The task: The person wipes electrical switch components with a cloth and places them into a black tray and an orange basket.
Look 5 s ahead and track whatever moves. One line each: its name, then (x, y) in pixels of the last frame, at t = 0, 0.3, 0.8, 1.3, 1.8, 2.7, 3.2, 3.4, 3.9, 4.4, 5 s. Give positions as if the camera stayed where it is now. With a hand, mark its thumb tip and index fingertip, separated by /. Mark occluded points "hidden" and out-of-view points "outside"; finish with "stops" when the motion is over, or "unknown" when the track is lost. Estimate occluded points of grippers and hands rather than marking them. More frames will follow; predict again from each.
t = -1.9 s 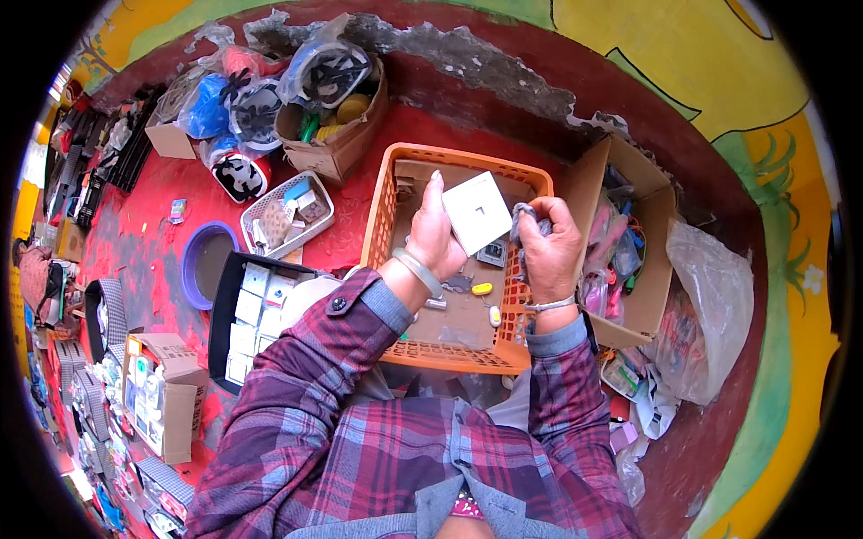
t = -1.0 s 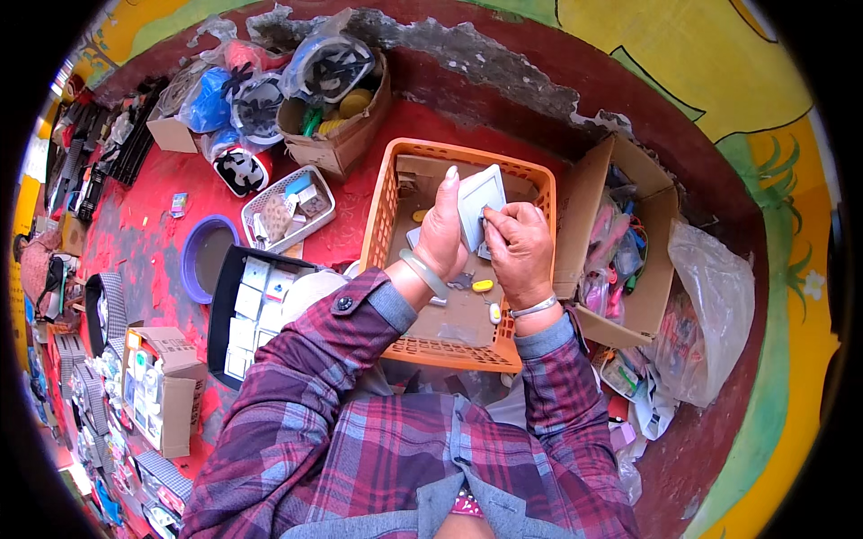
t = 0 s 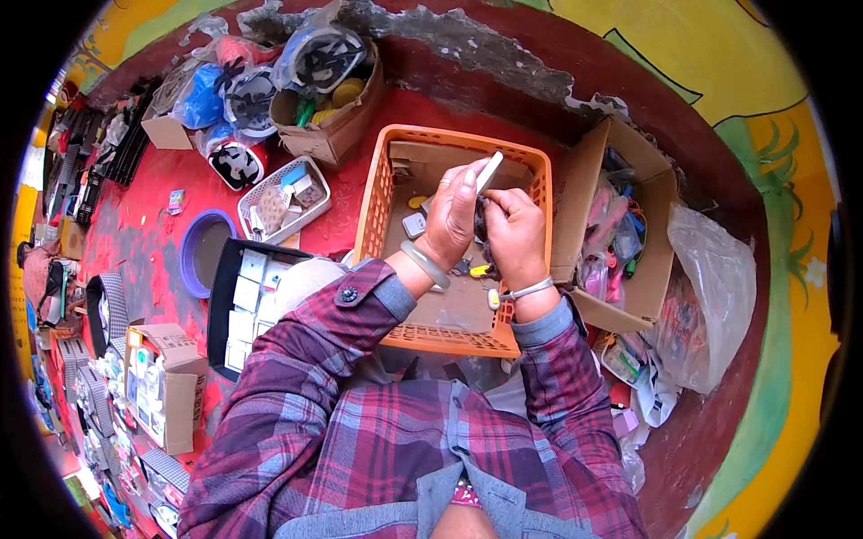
white square switch with gray back: (484, 178) (462, 171) (449, 165) (459, 174) (477, 190) (472, 218) (473, 226) (463, 184) (475, 190) (492, 193) (465, 174)
gray cloth: (481, 220) (526, 238) (535, 214) (523, 211) (547, 198) (483, 228) (540, 235) (559, 202) (500, 199) (507, 191) (547, 193)
left hand: (466, 176)/(486, 161) (416, 140)/(467, 138) (401, 136)/(449, 128) (419, 135)/(474, 140) (481, 208)/(494, 172) (487, 248)/(503, 233) (455, 241)/(478, 222) (460, 190)/(479, 169) (453, 152)/(497, 163) (490, 185)/(509, 198) (422, 129)/(470, 140)
right hand: (488, 202)/(483, 195) (526, 196)/(514, 185) (537, 197)/(540, 189) (563, 182)/(554, 172) (592, 180)/(579, 161) (504, 196)/(506, 211) (551, 184)/(540, 203) (594, 183)/(571, 170) (511, 184)/(511, 159) (500, 189)/(512, 176) (572, 184)/(546, 159)

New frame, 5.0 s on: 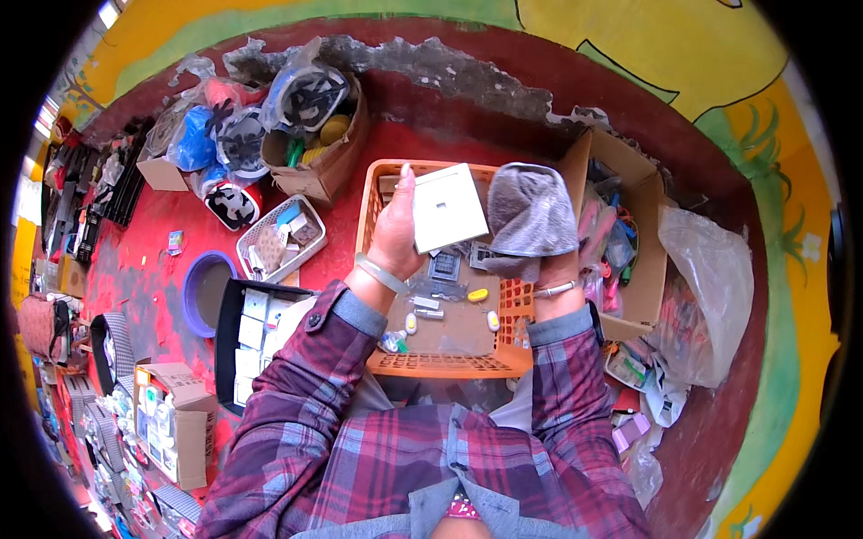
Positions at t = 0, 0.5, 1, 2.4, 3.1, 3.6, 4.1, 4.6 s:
white square switch with gray back: (448, 208) (441, 214) (474, 217) (469, 227) (459, 219) (452, 213) (460, 254) (471, 233)
gray cloth: (530, 216) (467, 243) (504, 230) (500, 232) (459, 234) (555, 207) (460, 216) (509, 205)
left hand: (403, 168)/(450, 173) (401, 184)/(450, 188) (445, 183)/(472, 188) (443, 189)/(470, 195) (423, 196)/(458, 203) (399, 178)/(467, 172) (439, 198)/(488, 202) (436, 190)/(488, 196)
right hand: (553, 203)/(526, 183) (488, 216)/(465, 211) (508, 207)/(498, 195) (527, 199)/(509, 192) (460, 244)/(462, 212) (607, 203)/(583, 179) (466, 233)/(466, 201) (515, 214)/(516, 192)

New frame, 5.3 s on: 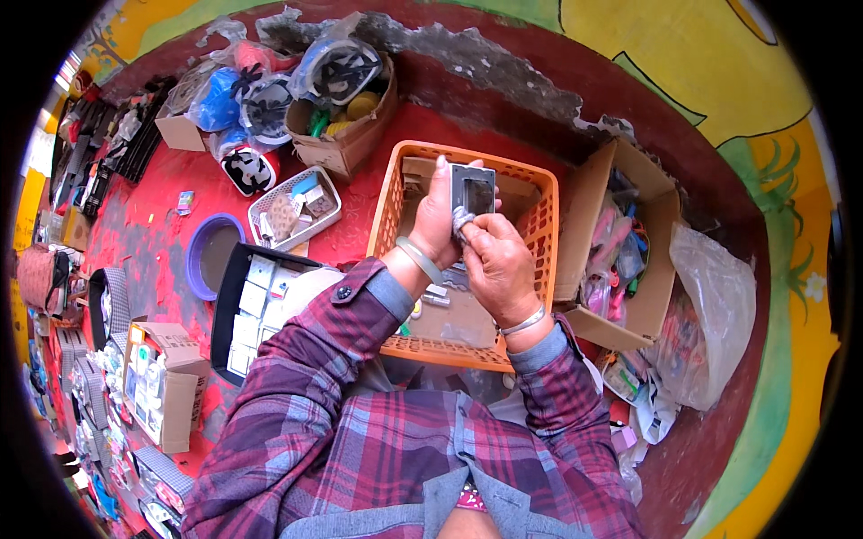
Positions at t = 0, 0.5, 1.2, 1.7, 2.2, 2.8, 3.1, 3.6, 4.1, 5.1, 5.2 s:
white square switch with gray back: (473, 197) (488, 224) (485, 215) (480, 209) (464, 189) (460, 189) (454, 190) (446, 219) (397, 273) (395, 349) (396, 357)
gray cloth: (462, 222) (528, 208) (535, 207) (527, 200) (491, 209) (479, 220) (516, 244) (466, 259) (586, 377) (529, 402) (515, 392)
left hand: (436, 158)/(483, 164) (471, 170)/(517, 195) (469, 166)/(515, 190) (459, 159)/(510, 182) (423, 143)/(479, 155) (413, 149)/(471, 152) (410, 150)/(471, 157) (413, 178)/(466, 187) (362, 235)/(423, 242) (343, 309)/(413, 310) (350, 314)/(418, 318)
right hand: (468, 245)/(463, 229) (536, 215)/(534, 198) (548, 219)/(537, 203) (535, 217)/(524, 202) (498, 232)/(488, 212) (496, 237)/(483, 218) (532, 211)/(533, 190) (468, 284)/(469, 247) (640, 352)/(648, 328) (502, 386)/(502, 349) (464, 386)/(479, 347)

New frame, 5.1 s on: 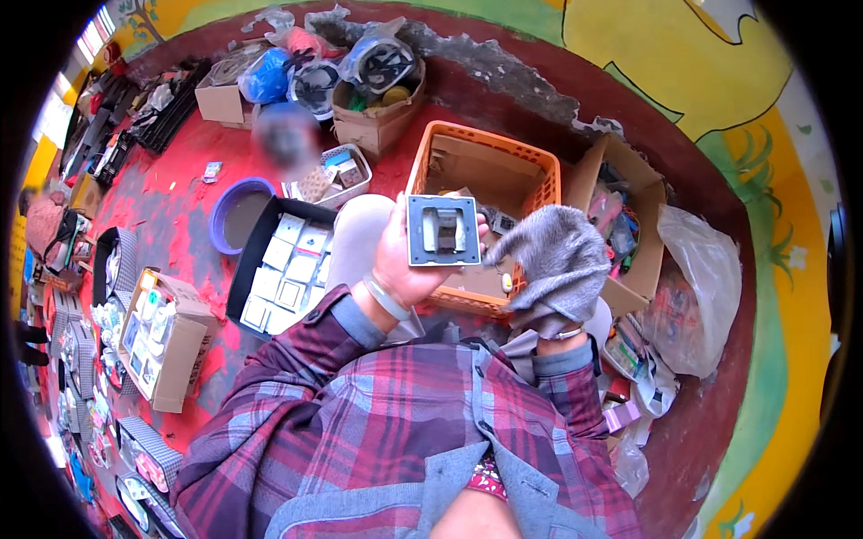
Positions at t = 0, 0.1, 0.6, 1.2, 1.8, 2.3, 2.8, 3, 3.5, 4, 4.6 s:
white square switch with gray back: (444, 230) (445, 236) (450, 251) (470, 256) (452, 238) (451, 225) (455, 232) (455, 231) (450, 231) (431, 222) (440, 242)
gray cloth: (556, 267) (544, 257) (490, 280) (490, 294) (536, 294) (470, 309) (475, 311) (469, 311) (465, 302) (494, 293) (497, 294)
left hand: (404, 195)/(461, 194) (410, 199)/(466, 200) (424, 216)/(474, 214) (446, 222)/(495, 226) (409, 200)/(466, 195) (410, 217)/(454, 192) (410, 250)/(457, 198) (411, 251)/(457, 199) (401, 246)/(451, 194) (380, 190)/(445, 179) (409, 200)/(465, 200)
right hand: (534, 248)/(529, 224) (502, 253)/(513, 221) (471, 255)/(474, 215) (482, 261)/(491, 221) (490, 295)/(502, 252) (454, 309)/(456, 280) (470, 313)/(461, 284) (461, 308)/(457, 287) (462, 298)/(455, 283) (533, 257)/(506, 249) (515, 260)/(515, 250)

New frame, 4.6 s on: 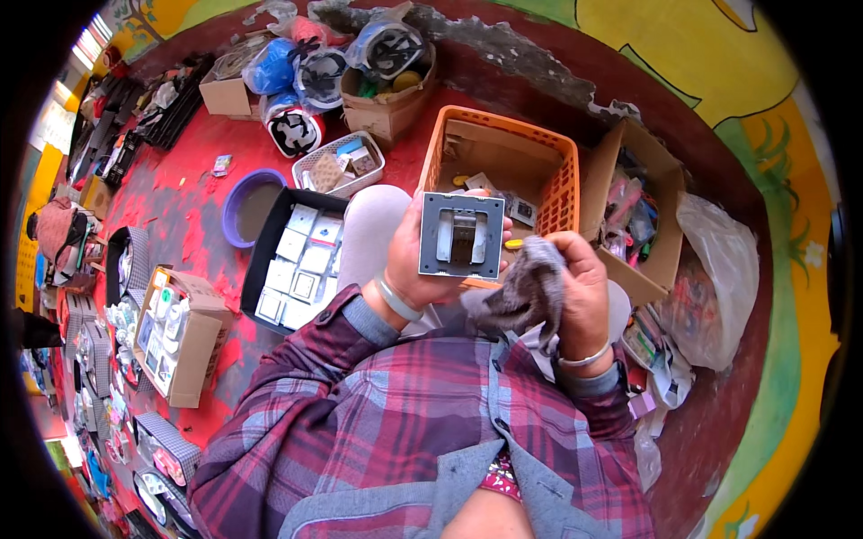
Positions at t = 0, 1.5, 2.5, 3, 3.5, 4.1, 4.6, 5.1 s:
white square switch with gray back: (461, 236) (476, 259) (471, 255) (476, 266) (452, 234) (469, 235) (467, 232) (475, 231)
gray cloth: (520, 291) (506, 253) (496, 269) (501, 279) (575, 271) (502, 290) (479, 238) (475, 239)
left hand: (427, 191)/(487, 191) (445, 211)/(502, 220) (452, 205)/(499, 226) (459, 213)/(503, 236) (417, 183)/(483, 194) (434, 199)/(483, 189) (426, 200)/(476, 188) (444, 213)/(483, 194)
right hand: (539, 255)/(539, 245) (511, 272)/(504, 249) (488, 306)/(487, 269) (501, 293)/(489, 281) (596, 257)/(582, 251) (514, 246)/(519, 237) (473, 269)/(464, 230) (482, 265)/(480, 237)

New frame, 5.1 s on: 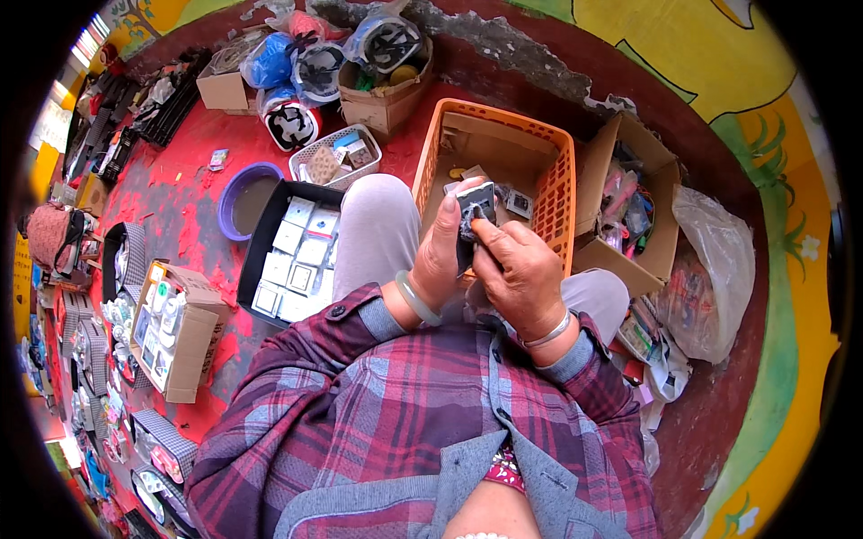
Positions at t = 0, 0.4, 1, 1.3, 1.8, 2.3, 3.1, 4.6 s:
white square switch with gray back: (473, 216) (463, 209) (460, 212) (467, 212) (467, 217) (464, 213) (443, 208) (465, 238)
gray cloth: (473, 222) (459, 236) (460, 219) (468, 222) (477, 235) (492, 251) (516, 277) (499, 282)
left hand: (443, 196)/(481, 180) (424, 196)/(459, 171) (418, 190)/(462, 169) (432, 199)/(470, 174) (433, 196)/(475, 177) (430, 192)/(470, 177) (396, 167)/(464, 165) (427, 186)/(489, 191)
right hand: (481, 248)/(479, 221) (467, 255)/(462, 227) (474, 243)/(476, 222) (476, 253)/(472, 221) (481, 238)/(482, 216) (469, 254)/(463, 234) (533, 239)/(523, 232) (505, 264)/(491, 259)

